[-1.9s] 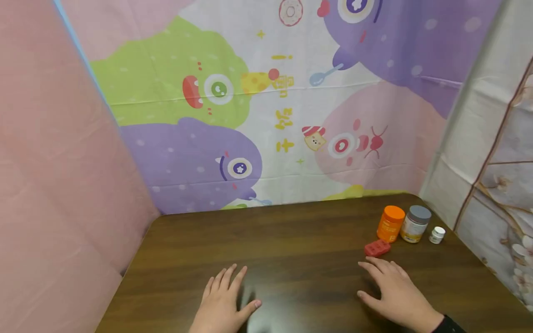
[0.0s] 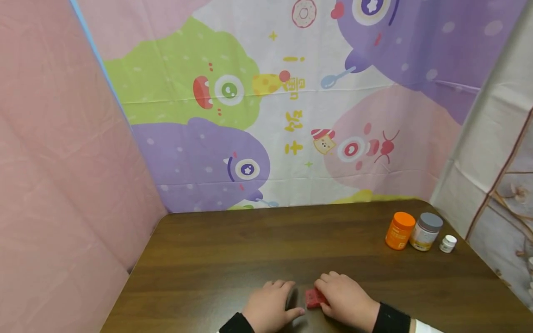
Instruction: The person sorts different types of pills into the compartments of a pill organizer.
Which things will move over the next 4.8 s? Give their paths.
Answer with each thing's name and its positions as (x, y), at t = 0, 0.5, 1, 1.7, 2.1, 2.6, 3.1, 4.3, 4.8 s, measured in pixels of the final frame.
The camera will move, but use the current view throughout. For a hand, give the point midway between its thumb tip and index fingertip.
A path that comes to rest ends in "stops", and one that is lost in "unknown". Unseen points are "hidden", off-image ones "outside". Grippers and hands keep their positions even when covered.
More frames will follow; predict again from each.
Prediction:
red pill organizer: (316, 297) (308, 300) (311, 298) (313, 300) (315, 297) (314, 299) (312, 303) (300, 309) (300, 309)
left hand: (297, 292) (300, 297) (300, 295) (295, 274) (295, 290) (298, 290) (300, 285) (281, 289) (279, 292)
right hand: (313, 292) (305, 297) (305, 295) (305, 294) (306, 293) (305, 292) (303, 290) (379, 218) (385, 217)

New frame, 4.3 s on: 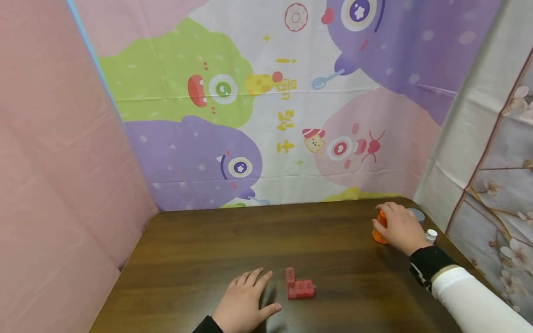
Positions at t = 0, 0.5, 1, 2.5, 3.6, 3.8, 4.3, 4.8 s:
orange pill bottle: (380, 231) (380, 232) (374, 238) (302, 303) stops
orange bottle cap: (384, 216) (385, 215) (380, 223) (306, 289) stops
left hand: (274, 283) (272, 286) (277, 289) (303, 296) stops
right hand: (366, 214) (372, 213) (366, 220) (293, 286) (292, 284) (291, 282) (290, 285) (288, 282)

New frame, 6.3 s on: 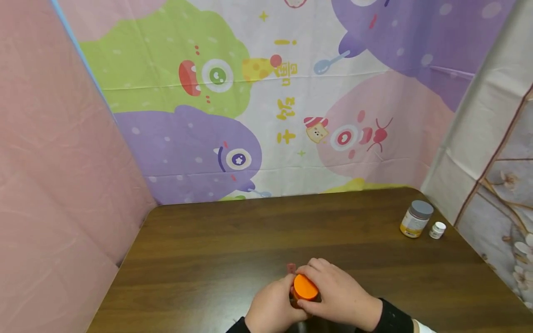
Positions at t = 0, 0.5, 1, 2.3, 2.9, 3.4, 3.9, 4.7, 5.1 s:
orange pill bottle: (301, 301) (300, 301) (301, 302) (305, 297) (308, 299) (284, 292) (273, 278) (277, 277) (277, 275)
orange bottle cap: (306, 286) (304, 286) (305, 288) (346, 277) stops
left hand: (303, 291) (303, 291) (305, 290) (305, 291) (309, 293) (286, 286) (275, 272) stops
right hand: (292, 283) (288, 281) (293, 283) (336, 270) (333, 263) (328, 263) (328, 266) (329, 270) (330, 271)

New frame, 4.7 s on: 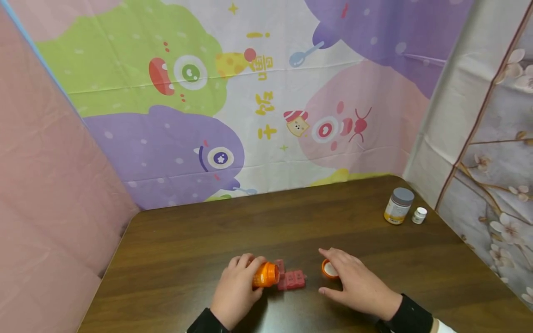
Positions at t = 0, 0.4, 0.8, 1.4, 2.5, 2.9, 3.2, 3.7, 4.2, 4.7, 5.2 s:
orange pill bottle: (263, 275) (264, 273) (267, 272) (269, 270) (269, 269) stops

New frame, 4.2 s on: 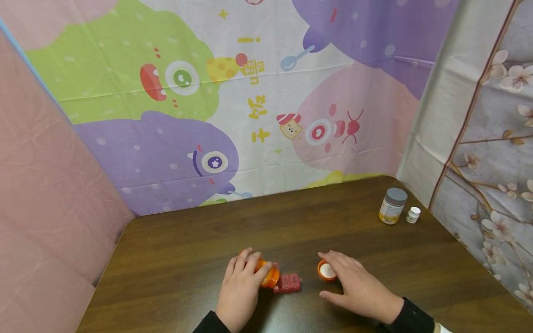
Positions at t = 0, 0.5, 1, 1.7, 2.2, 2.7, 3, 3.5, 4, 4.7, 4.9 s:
orange pill bottle: (266, 273) (266, 273) (268, 273) (269, 274) (273, 281) (283, 299) (289, 310) (289, 312) (290, 313) (289, 316) (288, 318)
orange bottle cap: (326, 270) (326, 270) (326, 270) (326, 270) (326, 270) (326, 271) (325, 271) (325, 272) (316, 271) (289, 298) (288, 300)
left hand: (262, 268) (262, 268) (265, 267) (265, 267) (268, 274) (280, 291) (289, 303) stops

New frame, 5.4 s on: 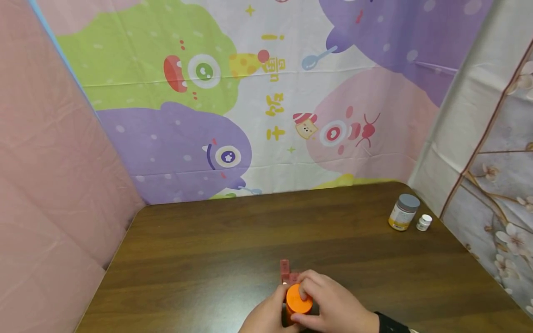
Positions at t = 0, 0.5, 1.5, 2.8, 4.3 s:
right hand: (293, 302) (289, 295) (291, 297) (285, 292) (289, 299)

